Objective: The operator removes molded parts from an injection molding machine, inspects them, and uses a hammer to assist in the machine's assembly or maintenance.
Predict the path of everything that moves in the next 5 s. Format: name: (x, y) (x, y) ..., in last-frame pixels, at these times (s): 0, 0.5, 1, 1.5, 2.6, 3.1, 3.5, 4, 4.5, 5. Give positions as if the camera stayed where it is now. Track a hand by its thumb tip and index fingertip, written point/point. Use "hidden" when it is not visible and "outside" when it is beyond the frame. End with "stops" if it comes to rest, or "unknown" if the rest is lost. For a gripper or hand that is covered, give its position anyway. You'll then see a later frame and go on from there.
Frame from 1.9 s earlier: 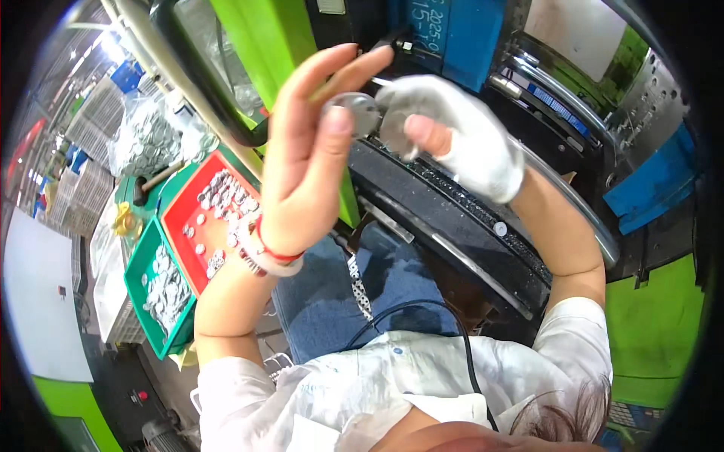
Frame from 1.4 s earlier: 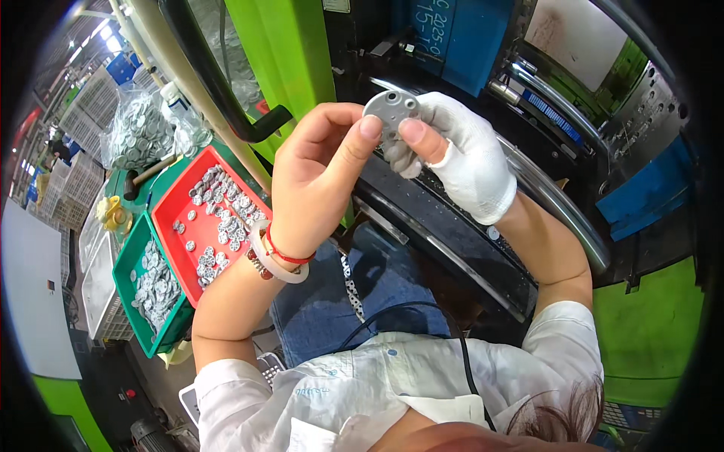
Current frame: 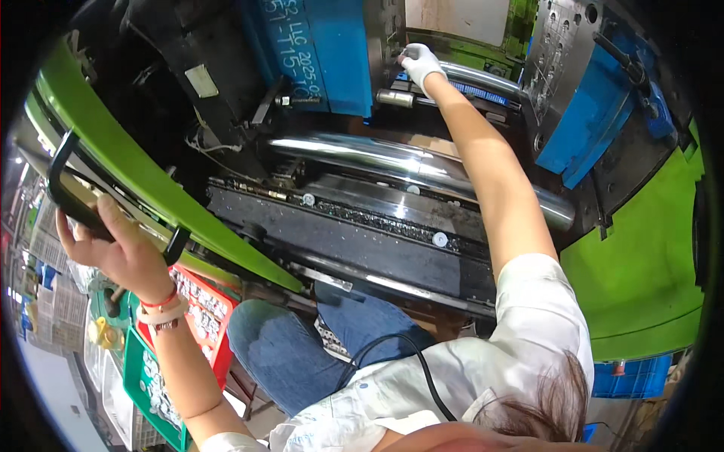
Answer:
blue and yellow mallet: hidden hidden hidden hidden (522, 435) (507, 415) (501, 407) (513, 416) (538, 323) (530, 36)
left hand: (113, 196)/(75, 199) (103, 208)/(66, 218) (104, 213)/(116, 233) (108, 214)/(98, 215) unknown
right hand: (401, 58)/(408, 50) (401, 46)/(405, 39) (401, 47)/(408, 37) (402, 46)/(403, 38) (492, 384)/(488, 376) (511, 413)/(521, 417) (482, 421)/(486, 427) (482, 392)/(487, 391) (523, 357)/(509, 326) (457, 49)/(453, 65)

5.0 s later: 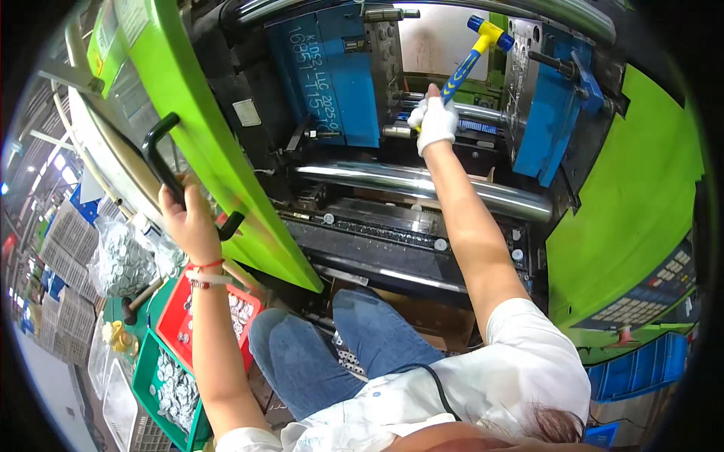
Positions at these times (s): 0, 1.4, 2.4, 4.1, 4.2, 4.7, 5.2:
blue and yellow mallet: (466, 68) (459, 59) (468, 61) (407, 56) (428, 61) (408, 85) (405, 87)
right hand: (432, 86)/(430, 99) (413, 87)/(418, 84) (429, 81)/(432, 80) (382, 84)/(383, 82) (404, 79)/(406, 80) (384, 117)/(386, 115) (378, 118)/(379, 120)

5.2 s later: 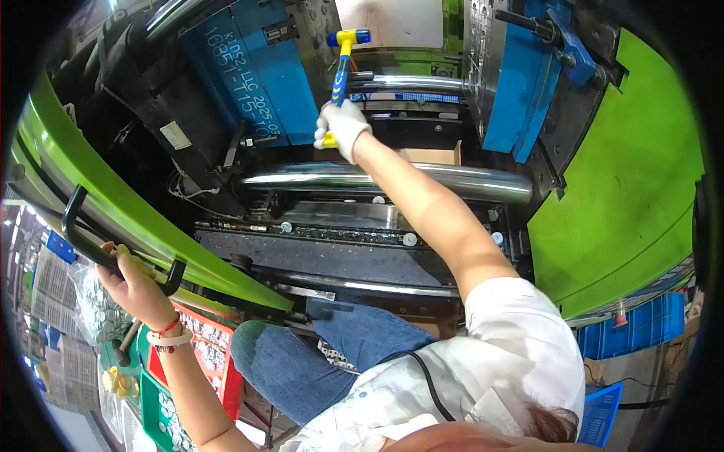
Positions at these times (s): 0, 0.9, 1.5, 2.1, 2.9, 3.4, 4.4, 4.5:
blue and yellow mallet: (342, 75) (375, 67) (358, 65) (353, 59) (408, 35) (407, 32) (397, 53) (402, 53)
right hand: (322, 111)/(324, 112) (339, 95)/(339, 95) (335, 103)/(336, 99) (349, 86)/(352, 89) (364, 56)/(366, 56) (370, 55)/(371, 56) (361, 76)/(360, 77) (357, 73)/(355, 74)

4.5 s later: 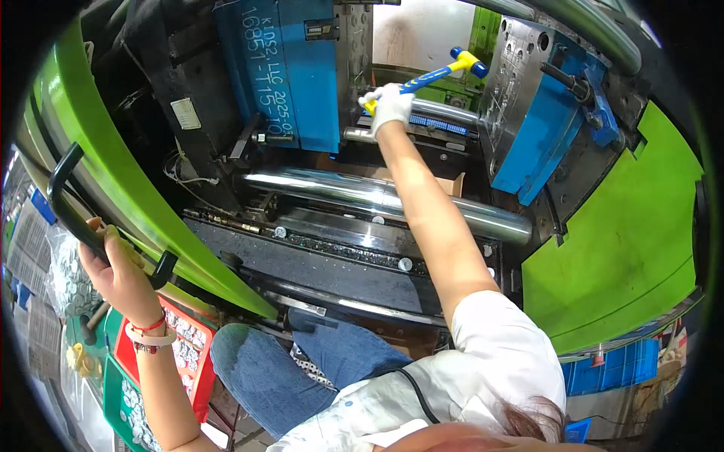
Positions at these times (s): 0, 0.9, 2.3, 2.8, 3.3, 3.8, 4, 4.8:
blue and yellow mallet: (430, 78) (421, 86) (362, 110) (397, 87) (430, 90) (432, 85) (382, 96) (424, 91)
right hand: (381, 90)/(380, 90) (387, 104)/(387, 105) (348, 135)/(352, 133) (370, 97)/(368, 98) (388, 98)/(388, 98) (387, 97)/(391, 95) (355, 115)/(355, 115) (386, 104)/(389, 104)

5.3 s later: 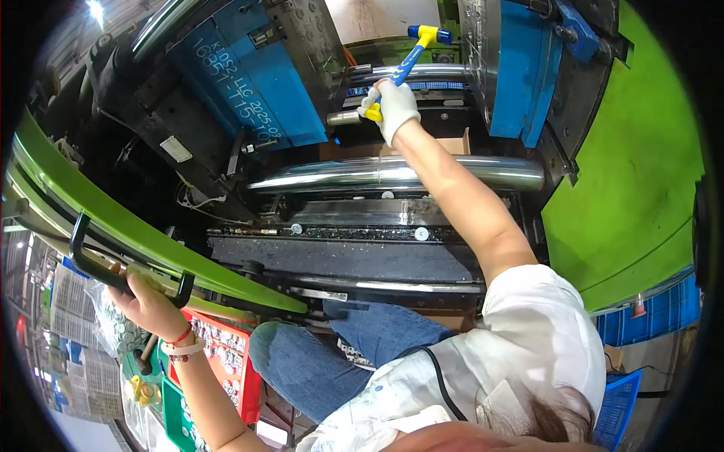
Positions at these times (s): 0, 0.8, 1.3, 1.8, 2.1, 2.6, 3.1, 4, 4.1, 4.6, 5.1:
blue and yellow mallet: (408, 62) (362, 80) (389, 88) (383, 50) (346, 70) (355, 69) (356, 69) (355, 68) (361, 66) (354, 81) (344, 62)
right hand: (377, 84)/(376, 85) (346, 102)/(348, 99) (348, 106)/(350, 109) (350, 72)/(349, 73) (332, 98)/(332, 98) (335, 96)/(338, 96) (339, 92)/(342, 92) (339, 97)/(340, 95) (348, 92)/(349, 94) (340, 123)/(342, 118) (330, 88)/(329, 90)

